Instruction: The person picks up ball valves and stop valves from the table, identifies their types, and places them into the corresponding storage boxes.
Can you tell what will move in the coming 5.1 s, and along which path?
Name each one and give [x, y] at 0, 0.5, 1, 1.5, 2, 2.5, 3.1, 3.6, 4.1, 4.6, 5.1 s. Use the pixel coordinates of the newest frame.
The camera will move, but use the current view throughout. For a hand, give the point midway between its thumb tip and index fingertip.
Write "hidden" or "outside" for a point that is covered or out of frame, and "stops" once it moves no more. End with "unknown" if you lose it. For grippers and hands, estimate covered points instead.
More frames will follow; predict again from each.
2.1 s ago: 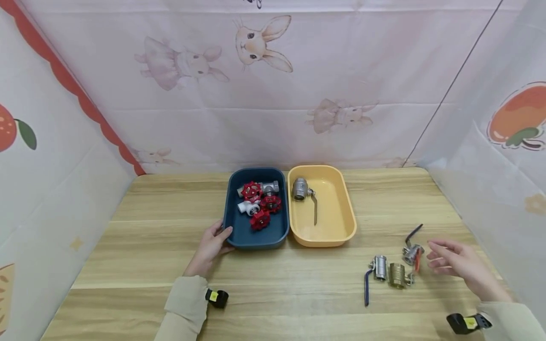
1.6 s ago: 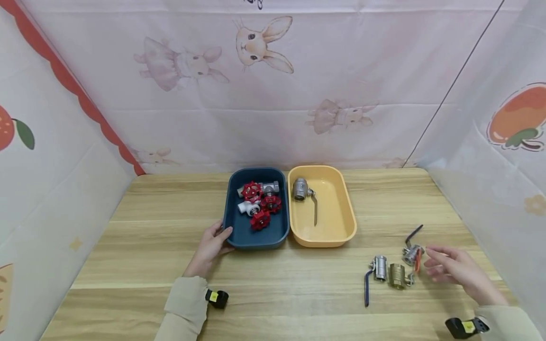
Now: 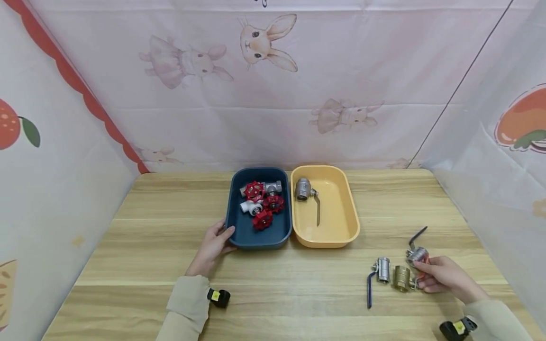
brass ball valve with red lever: [403, 278] [407, 279] [412, 273] [414, 261] [406, 246] [395, 233] [384, 224] [369, 216] [353, 210] [336, 208] [325, 202]
right hand: [410, 269] [414, 269] [420, 265] [423, 250] [415, 232] [403, 217] [391, 207] [376, 199] [360, 193] [342, 192] [330, 186]

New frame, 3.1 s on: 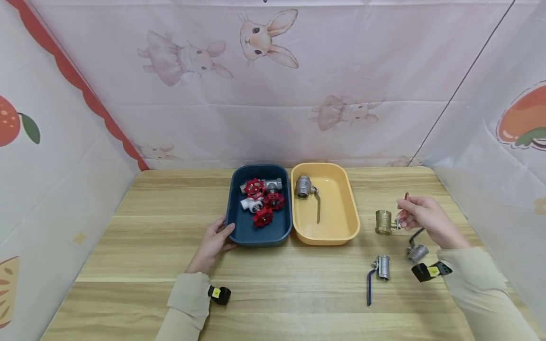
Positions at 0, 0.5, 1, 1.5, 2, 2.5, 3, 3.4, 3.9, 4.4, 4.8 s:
brass ball valve with red lever: [385, 222] [370, 214] [354, 208] [337, 206] [326, 200] [325, 195] [327, 195] [326, 198] stops
right hand: [392, 205] [377, 197] [361, 191] [343, 189] [331, 183] [331, 181] [331, 181] [331, 184] [330, 185] [329, 181] [330, 180]

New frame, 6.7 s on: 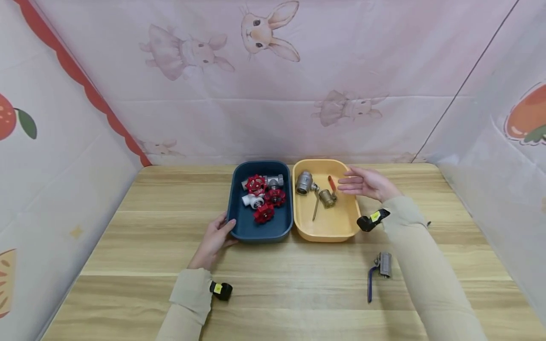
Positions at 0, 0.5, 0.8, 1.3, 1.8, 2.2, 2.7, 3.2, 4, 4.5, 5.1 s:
silver ball valve with blue lever: [421, 248] [421, 248] [421, 248] [421, 248] [421, 248] [421, 248] [421, 248] [421, 248] [416, 253] [418, 253] [409, 237]
right hand: [343, 170] [353, 175] [357, 178] [369, 188] [392, 203] [411, 209] [428, 228] [429, 239] [419, 249] [420, 248] [413, 231]

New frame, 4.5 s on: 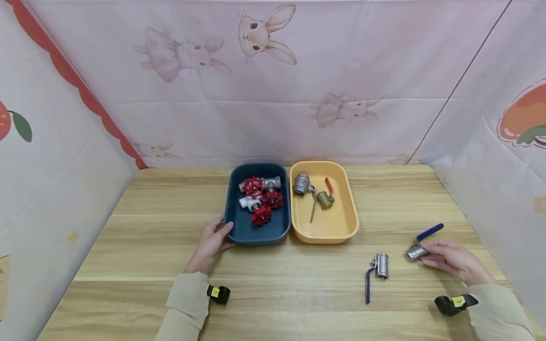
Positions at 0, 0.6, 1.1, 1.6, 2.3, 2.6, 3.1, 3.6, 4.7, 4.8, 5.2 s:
silver ball valve with blue lever: [417, 251] [408, 235] [392, 222] [371, 208] [346, 192] [337, 191] [323, 183] [316, 182] [310, 192] [309, 193] [307, 199]
right hand: [418, 247] [411, 230] [396, 218] [374, 204] [348, 187] [340, 186] [326, 179] [318, 178] [309, 187] [308, 187] [306, 193]

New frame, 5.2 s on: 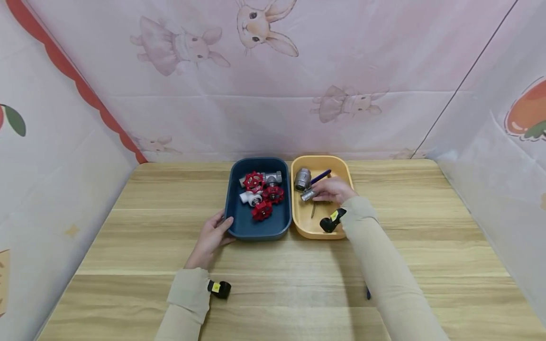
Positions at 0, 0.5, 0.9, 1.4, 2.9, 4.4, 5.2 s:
right hand: [308, 189] [305, 191] [307, 191] [311, 186] [325, 182] [368, 222] [390, 247]

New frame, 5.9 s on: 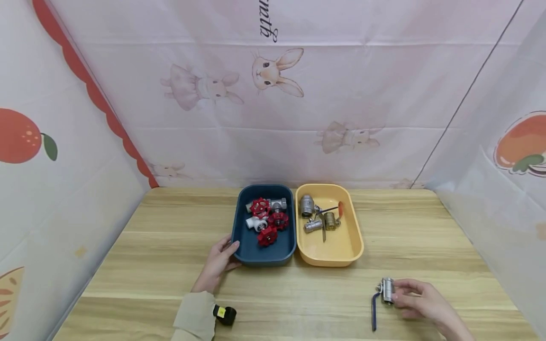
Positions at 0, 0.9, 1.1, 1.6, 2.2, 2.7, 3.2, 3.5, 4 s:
silver ball valve with blue lever: [386, 291] [386, 290] [387, 289] [386, 288] [394, 285] [396, 279] [399, 269] [396, 260] [382, 243]
right hand: [388, 291] [385, 289] [382, 291] [379, 290] [387, 287] [393, 280] [396, 270] [393, 259] [380, 243]

